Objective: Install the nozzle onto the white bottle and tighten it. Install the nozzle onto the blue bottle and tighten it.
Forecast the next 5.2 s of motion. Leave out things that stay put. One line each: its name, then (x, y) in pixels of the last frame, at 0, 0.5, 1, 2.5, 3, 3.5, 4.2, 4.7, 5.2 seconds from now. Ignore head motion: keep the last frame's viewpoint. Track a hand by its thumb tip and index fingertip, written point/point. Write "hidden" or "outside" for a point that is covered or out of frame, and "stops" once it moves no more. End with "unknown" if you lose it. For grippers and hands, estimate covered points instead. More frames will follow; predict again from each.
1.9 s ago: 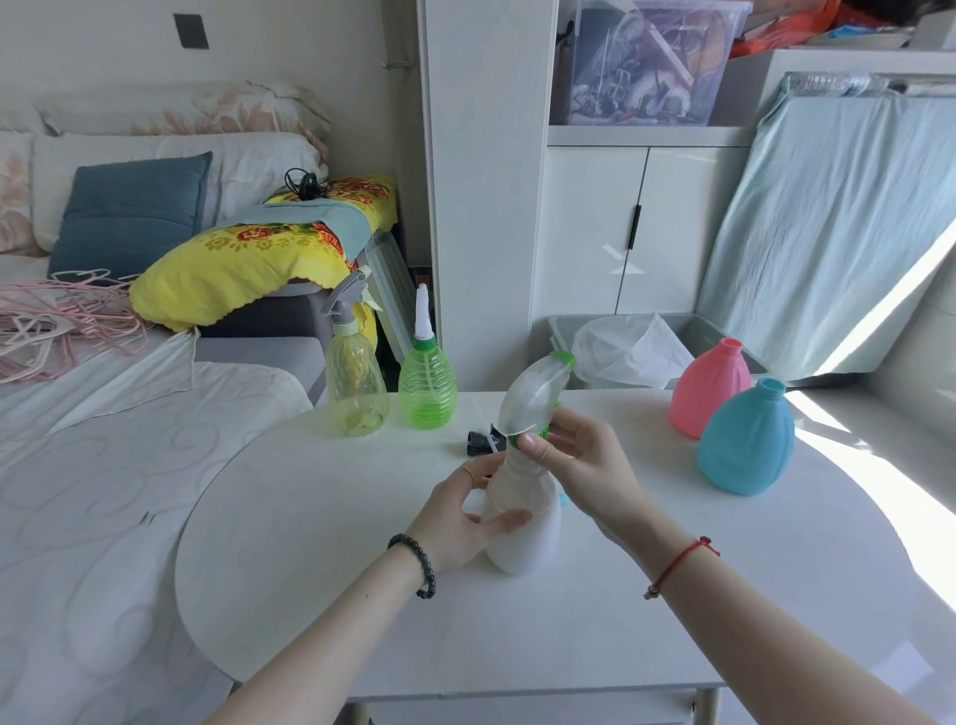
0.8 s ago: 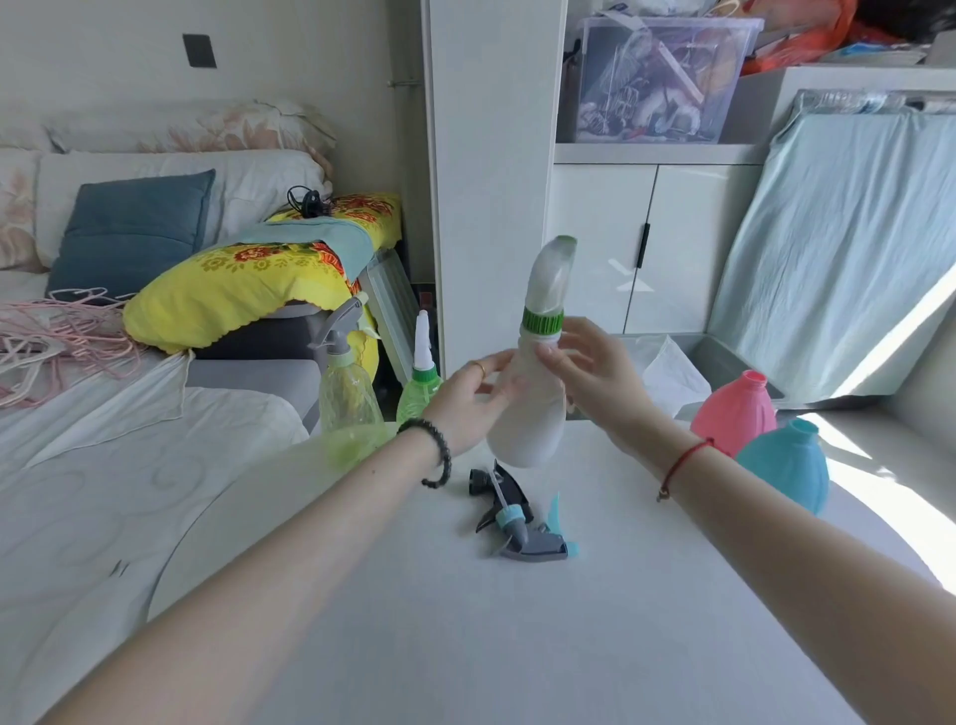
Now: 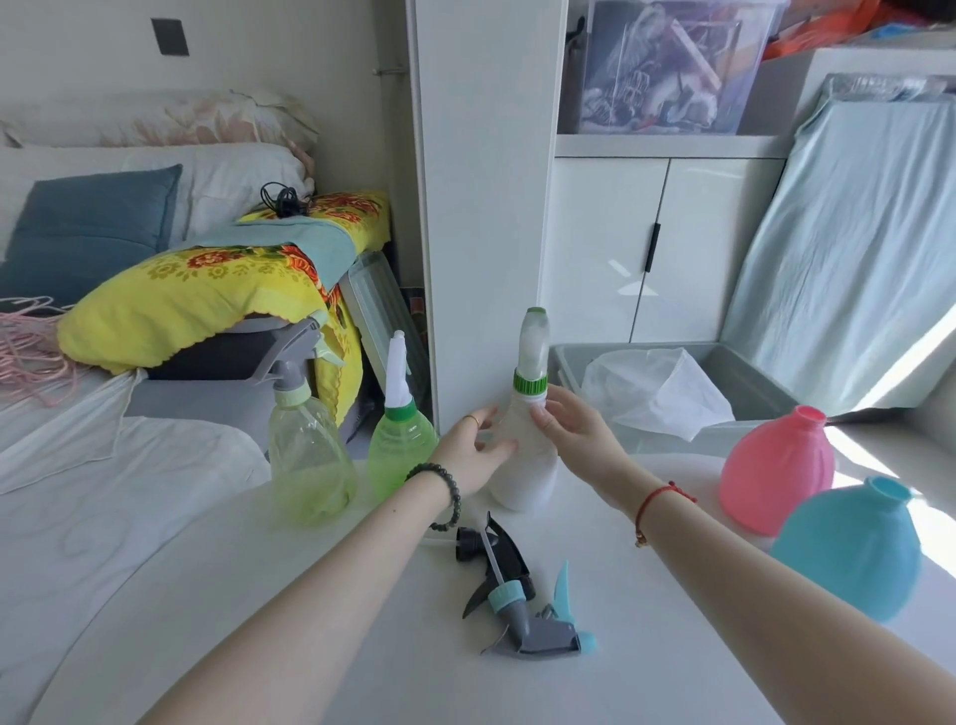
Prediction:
blue plastic bottle: (851, 549) (851, 549) (851, 549) (479, 683) (531, 715) (531, 708) stops
gray and teal spray nozzle: (532, 626) (532, 626) (532, 626) (668, 588) (696, 438) (560, 564) (517, 549) (540, 564) (536, 569)
left hand: (516, 437)/(493, 401) (580, 489)/(565, 451) (844, 563)/(792, 476) (501, 696)/(458, 572) outside/(527, 616) outside/(528, 613) outside/(528, 607) outside/(534, 616) outside/(527, 618)
right hand: (529, 407)/(522, 387) (741, 498)/(775, 427) (849, 597)/(905, 514) (688, 587)/(657, 556) (716, 416)/(662, 400) (557, 572)/(554, 566) (503, 584)/(541, 552) (514, 580)/(517, 508) (502, 568)/(534, 550)

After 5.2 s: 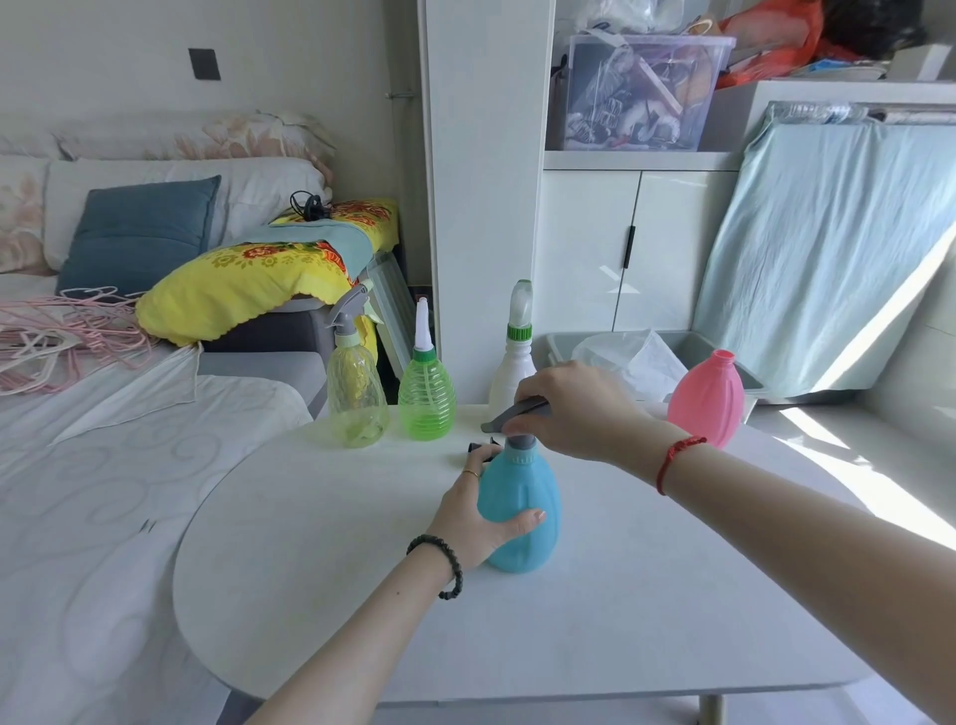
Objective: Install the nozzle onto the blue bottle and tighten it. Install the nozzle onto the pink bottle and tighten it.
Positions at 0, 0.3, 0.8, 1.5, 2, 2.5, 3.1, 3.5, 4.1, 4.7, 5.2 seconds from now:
blue plastic bottle: (518, 508) (533, 512) (562, 497) (596, 401) stops
gray and teal spray nozzle: (520, 416) (541, 409) (579, 399) (606, 325) stops
pink plastic bottle: (707, 401) (707, 401) (707, 401) (707, 401) (707, 401) (672, 440) (481, 492) (467, 486) (501, 492) stops
black spray nozzle: (480, 448) (480, 448) (480, 448) (480, 448) (480, 448) (480, 448) (480, 448) (518, 411) (619, 315) (572, 298) (485, 406)
left hand: (547, 511)/(515, 454) (550, 499)/(521, 452) (557, 497)/(546, 455) (594, 394)/(568, 374) (614, 427)/(606, 432) (642, 446)/(606, 412) (500, 497)/(483, 442) (500, 501)/(484, 440) (530, 498)/(506, 442) stops
right hand: (500, 415)/(519, 412) (531, 415)/(518, 385) (564, 526)/(589, 457) (593, 420)/(620, 370) (691, 411)/(754, 358) (650, 467)/(681, 411) (531, 485)/(517, 427) (498, 474)/(484, 446) (622, 299)/(593, 284) (561, 278)/(529, 253) (502, 402)/(465, 388)

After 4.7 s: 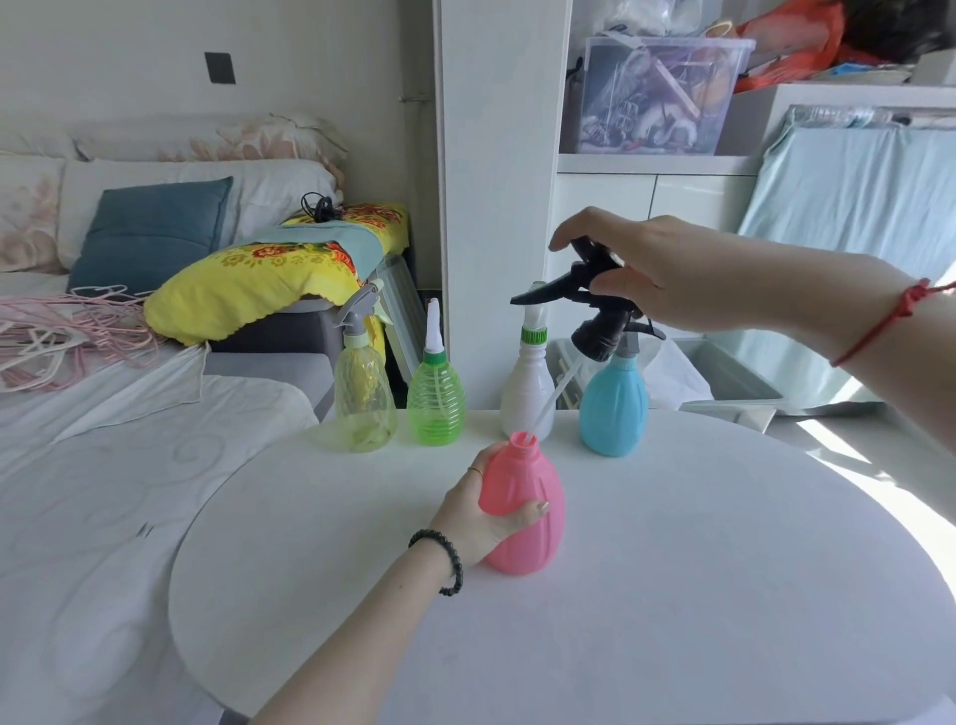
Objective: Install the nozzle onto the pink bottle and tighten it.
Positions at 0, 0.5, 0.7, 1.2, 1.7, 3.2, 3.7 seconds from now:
pink plastic bottle: (521, 507) (522, 509) (522, 509) (523, 509) (522, 510) (602, 494) (711, 407)
black spray nozzle: (597, 296) (500, 411) (506, 403) (515, 403) (525, 414) (625, 396) (719, 328)
left hand: (549, 508)/(524, 450) (549, 505)/(525, 449) (550, 507)/(524, 448) (550, 505)/(526, 447) (551, 504)/(529, 447) (606, 478)/(574, 440) (711, 426)/(674, 383)
right hand: (585, 274)/(551, 248) (518, 406)/(478, 391) (511, 410)/(498, 383) (505, 418)/(527, 404) (522, 425)/(523, 396) (578, 532)/(623, 448) (702, 427)/(724, 374)

